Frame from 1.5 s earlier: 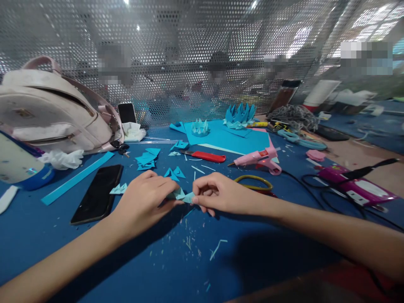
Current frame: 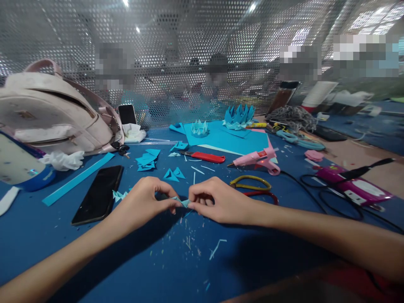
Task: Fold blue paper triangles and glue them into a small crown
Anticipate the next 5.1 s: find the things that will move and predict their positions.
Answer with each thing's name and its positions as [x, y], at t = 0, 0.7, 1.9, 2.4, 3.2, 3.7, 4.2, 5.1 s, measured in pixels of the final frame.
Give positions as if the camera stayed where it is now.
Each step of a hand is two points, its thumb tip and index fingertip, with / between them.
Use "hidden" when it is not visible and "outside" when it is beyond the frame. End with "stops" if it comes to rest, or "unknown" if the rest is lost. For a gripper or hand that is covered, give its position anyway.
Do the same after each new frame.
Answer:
chain of pale blue folded paper triangles: [179, 200] [120, 184] [121, 194] [119, 201] [174, 192] [144, 236] [154, 241] [183, 196]
left hand: [180, 199]/[177, 211] [184, 199]/[181, 202] [186, 202]/[185, 209] [181, 195]/[179, 202] [183, 191]/[176, 202] [192, 198]/[181, 212] [199, 203]/[187, 219] [190, 197]/[184, 209]
right hand: [190, 207]/[198, 212] [189, 203]/[187, 204] [190, 206]/[193, 209] [186, 207]/[182, 215] [196, 194]/[186, 191] [200, 198]/[189, 200] [200, 207]/[195, 203] [198, 185]/[202, 187]

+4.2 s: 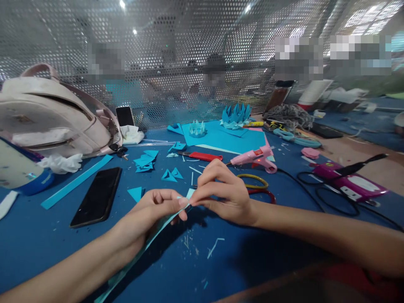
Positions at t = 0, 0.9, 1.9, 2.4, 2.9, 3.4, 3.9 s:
chain of pale blue folded paper triangles: [150, 240] [179, 196] [112, 225] [110, 226] [181, 190] [179, 187] [110, 223]
left hand: [194, 202]/[184, 218] [186, 196]/[180, 208] [183, 199]/[178, 209] [182, 199]/[178, 210] [180, 191]/[175, 204] [177, 188]/[174, 200] [183, 199]/[178, 208]
right hand: [195, 205]/[190, 202] [193, 185]/[198, 186] [183, 198]/[192, 199] [188, 184]/[193, 187] [187, 191]/[195, 190] [189, 201]/[184, 202] [186, 194]/[193, 192]

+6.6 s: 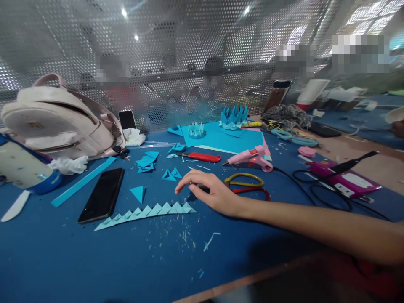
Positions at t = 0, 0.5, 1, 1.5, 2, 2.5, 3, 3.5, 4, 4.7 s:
chain of pale blue folded paper triangles: [146, 213] [146, 213] [147, 211] [140, 207] [141, 202] [128, 202] [127, 204] [128, 204] [126, 204] [170, 198]
right hand: [189, 185]/[177, 191] [191, 192]/[179, 200] [188, 214]/[190, 205] [186, 206]/[187, 204] [187, 199]/[189, 206] [183, 200]/[190, 202] [184, 202]/[184, 195] [186, 199]/[187, 199] [185, 199]/[188, 199] [185, 195]/[191, 199]

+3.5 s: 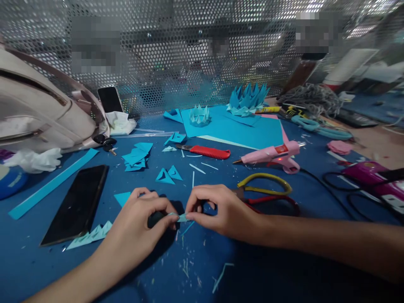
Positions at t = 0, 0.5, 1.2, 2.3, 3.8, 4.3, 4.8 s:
chain of pale blue folded paper triangles: [101, 232] [99, 234] [165, 217] [128, 245] [171, 225] [171, 226] [165, 218]
small pale blue folded paper triangle: [169, 149] [169, 149] [169, 149] [169, 149] [196, 204] [195, 203] [194, 208]
left hand: [177, 212]/[174, 226] [176, 213]/[173, 228] [172, 219]/[177, 211] [138, 252]/[135, 251] [183, 227]/[180, 227] [179, 227]/[177, 228] [177, 217]/[176, 220]
right hand: [187, 216]/[189, 216] [186, 217]/[190, 217] [187, 212]/[195, 217] [178, 166]/[173, 160] [201, 216]/[206, 207] [198, 207]/[197, 199] [194, 207]/[195, 207]

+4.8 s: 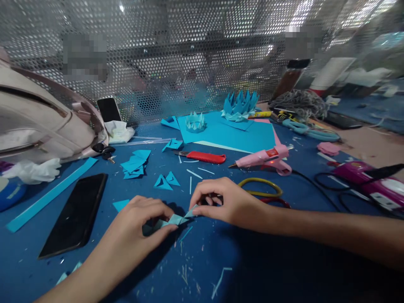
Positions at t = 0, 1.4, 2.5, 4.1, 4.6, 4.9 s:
chain of pale blue folded paper triangles: [163, 224] [162, 226] [96, 250] [95, 238] [93, 240] [93, 240]
small pale blue folded paper triangle: [191, 213] [186, 226] [205, 220] stops
pink hot glue gun: [265, 158] [265, 158] [265, 158] [203, 199] stops
left hand: [174, 222]/[173, 225] [178, 223]/[175, 233] [172, 225]/[178, 227] [162, 225]/[171, 228] stops
right hand: [191, 212]/[192, 212] [183, 231]/[185, 226] [300, 173]/[300, 166] [216, 215]/[204, 212] [217, 214]/[206, 210] [211, 215]/[198, 214]

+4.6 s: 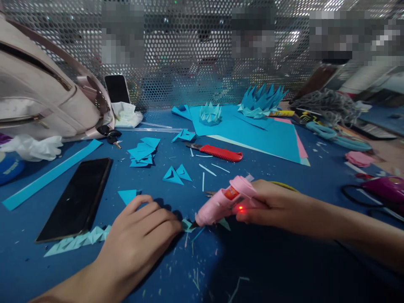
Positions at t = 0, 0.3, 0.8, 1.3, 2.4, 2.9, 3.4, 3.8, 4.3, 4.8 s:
chain of pale blue folded paper triangles: [98, 235] [98, 235] [98, 235] [98, 235] [98, 236] [98, 236] [96, 235] [91, 238] [79, 252] [72, 262]
pink hot glue gun: [226, 201] [228, 204] [233, 211] [233, 213] hidden hidden [237, 210] [245, 204] [287, 182] [321, 164]
right hand: [239, 220]/[223, 212] [236, 223]/[218, 218] [238, 229]/[253, 221] [236, 230]/[256, 220] unknown

